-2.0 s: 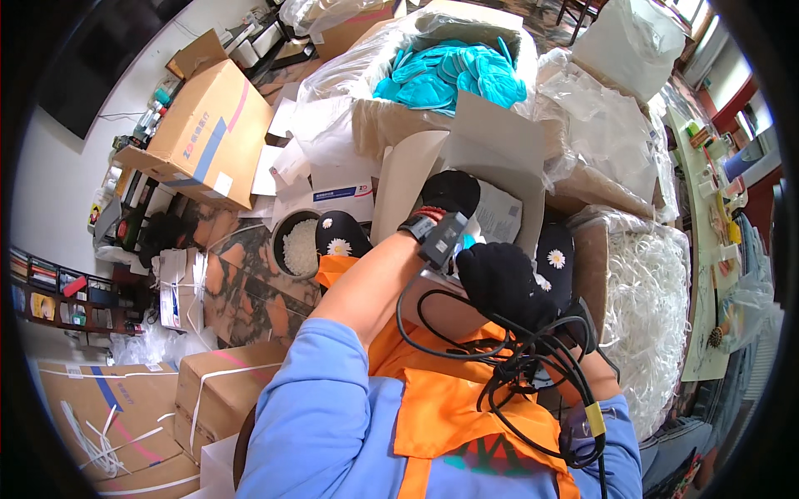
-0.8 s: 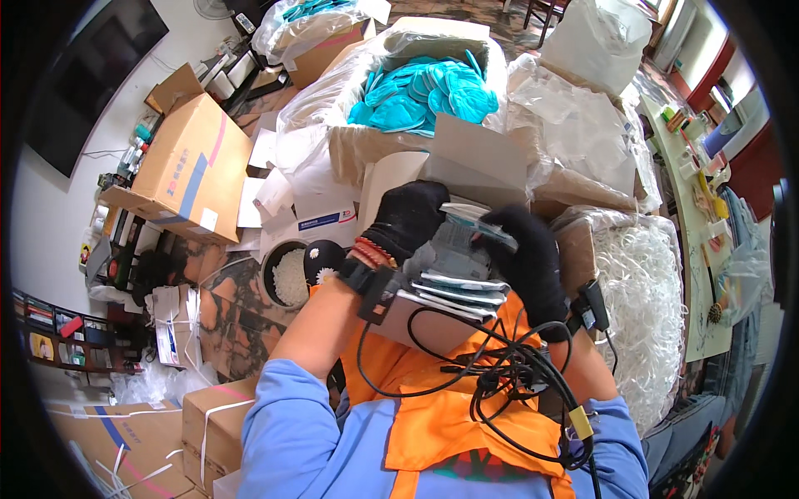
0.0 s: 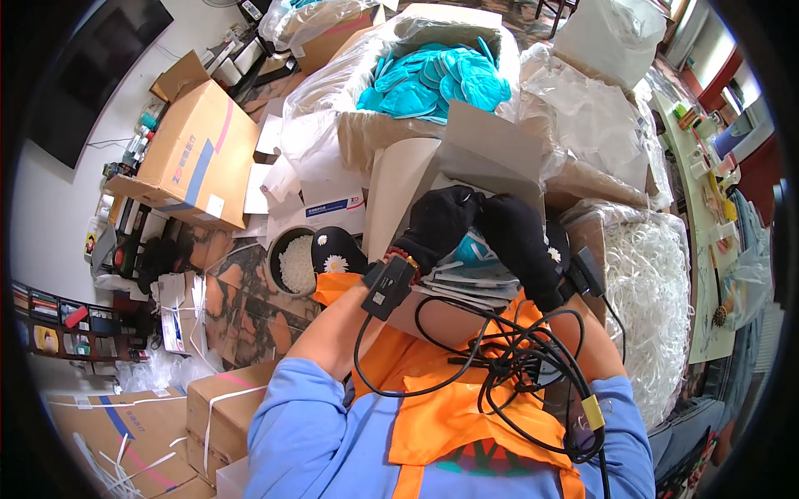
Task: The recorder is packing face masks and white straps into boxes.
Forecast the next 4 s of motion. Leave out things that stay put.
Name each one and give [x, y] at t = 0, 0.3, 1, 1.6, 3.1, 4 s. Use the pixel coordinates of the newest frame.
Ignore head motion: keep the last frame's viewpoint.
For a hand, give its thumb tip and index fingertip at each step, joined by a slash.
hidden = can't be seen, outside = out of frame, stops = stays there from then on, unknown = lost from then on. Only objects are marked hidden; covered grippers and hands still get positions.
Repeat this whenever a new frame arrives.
left hand: [472, 202]/[473, 199] [472, 213]/[477, 204] [451, 214]/[445, 194] [451, 228]/[449, 200] [450, 209]/[458, 200] [472, 208]/[465, 209]
right hand: [477, 219]/[480, 214] [479, 226]/[486, 227] [492, 218]/[500, 201] [479, 241]/[480, 226] [483, 235]/[488, 226] [470, 228]/[469, 220]

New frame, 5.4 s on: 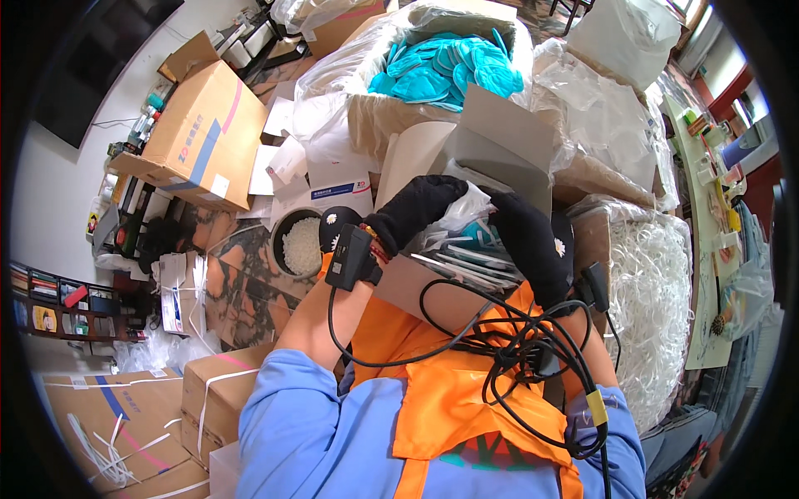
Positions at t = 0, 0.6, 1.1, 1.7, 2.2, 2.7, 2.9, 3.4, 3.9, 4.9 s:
stack of plastic-wrapped teal masks: [467, 257] [466, 256] [464, 264] [473, 255] [469, 271] [445, 273] [457, 263] [469, 278] [473, 272] [469, 271]
left hand: [452, 201]/[465, 190] [467, 206]/[473, 200] [473, 209]/[473, 201] [473, 181]/[480, 171] [484, 196]/[478, 191] [440, 210]/[439, 206] [450, 194]/[452, 189] [456, 185]/[455, 178] [459, 205]/[466, 178] [478, 195]/[474, 186]
right hand: [494, 220]/[487, 194] [489, 226]/[491, 200] [480, 234]/[479, 231] [502, 211]/[505, 200] [485, 217]/[490, 219] [447, 291]/[454, 287] [442, 289]/[455, 276] [477, 269]/[487, 265] [490, 227]/[502, 207] [482, 209]/[483, 205]

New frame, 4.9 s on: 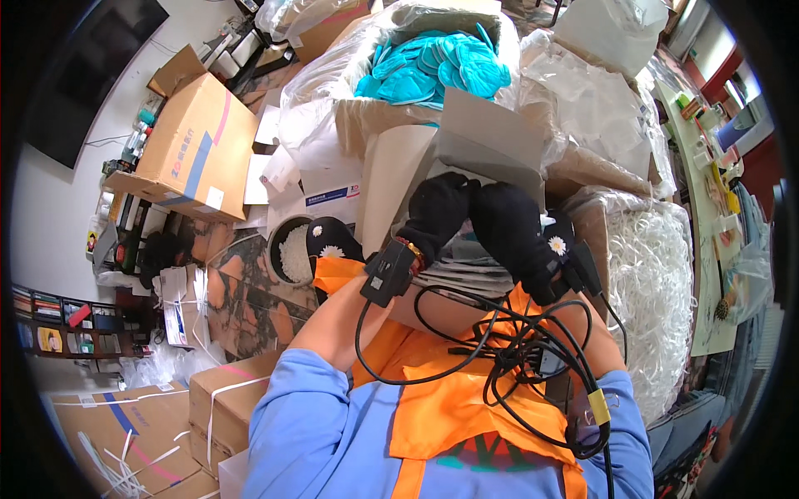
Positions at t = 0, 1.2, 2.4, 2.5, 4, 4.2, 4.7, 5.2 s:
stack of plastic-wrapped teal masks: [464, 272] [473, 257] [477, 206] [477, 209] [483, 194] [486, 209] [504, 198] [484, 196]
left hand: [470, 194]/[466, 185] [468, 263]/[486, 208] [476, 218]/[461, 169] [476, 222]/[463, 172] [412, 226]/[407, 226] [411, 224]/[404, 219] [432, 221]/[430, 189] [465, 202]/[458, 189]
right hand: [474, 209]/[475, 205] [500, 287]/[500, 218] [499, 210]/[516, 177] [500, 212]/[515, 186] [532, 200]/[540, 201] [534, 207]/[539, 205] [542, 213]/[544, 207] [502, 228]/[510, 214]

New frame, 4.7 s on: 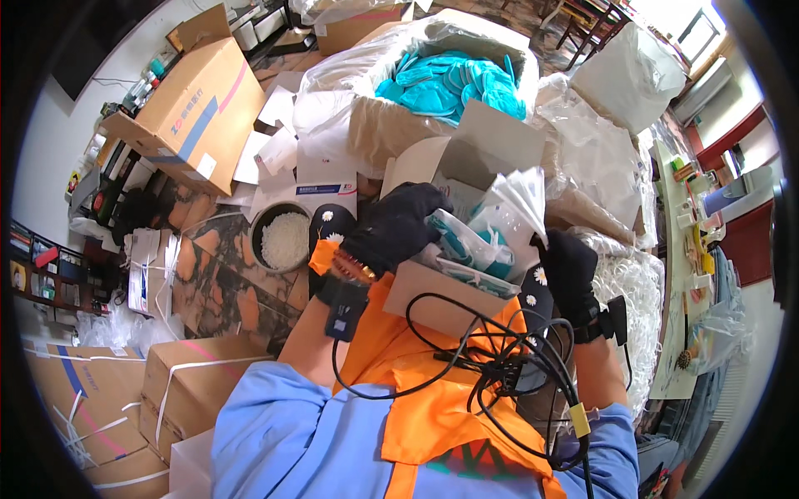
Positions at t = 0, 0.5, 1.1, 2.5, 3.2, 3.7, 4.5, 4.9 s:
stack of plastic-wrapped teal masks: [507, 221] [490, 215] [523, 209] [531, 220] [550, 219] [558, 219] [545, 221] [565, 214]
teal mask with white straps: hidden hidden hidden hidden [521, 233] [493, 214] hidden hidden
teal mask with white straps: hidden hidden hidden hidden hidden hidden [516, 206] [492, 206]
left hand: [437, 229]/[441, 199] [471, 217]/[466, 204] [435, 180]/[437, 174] [475, 228]/[461, 216] [515, 236]/[507, 220] [475, 213]/[465, 192] [509, 222]/[500, 211] [468, 210]/[460, 197]
right hand: [539, 240]/[542, 235] [501, 248]/[511, 236] [558, 237]/[560, 230] [566, 237]/[563, 238] [581, 236]/[575, 232] [587, 240]/[581, 237] [571, 236]/[564, 233] [595, 237]/[591, 234]

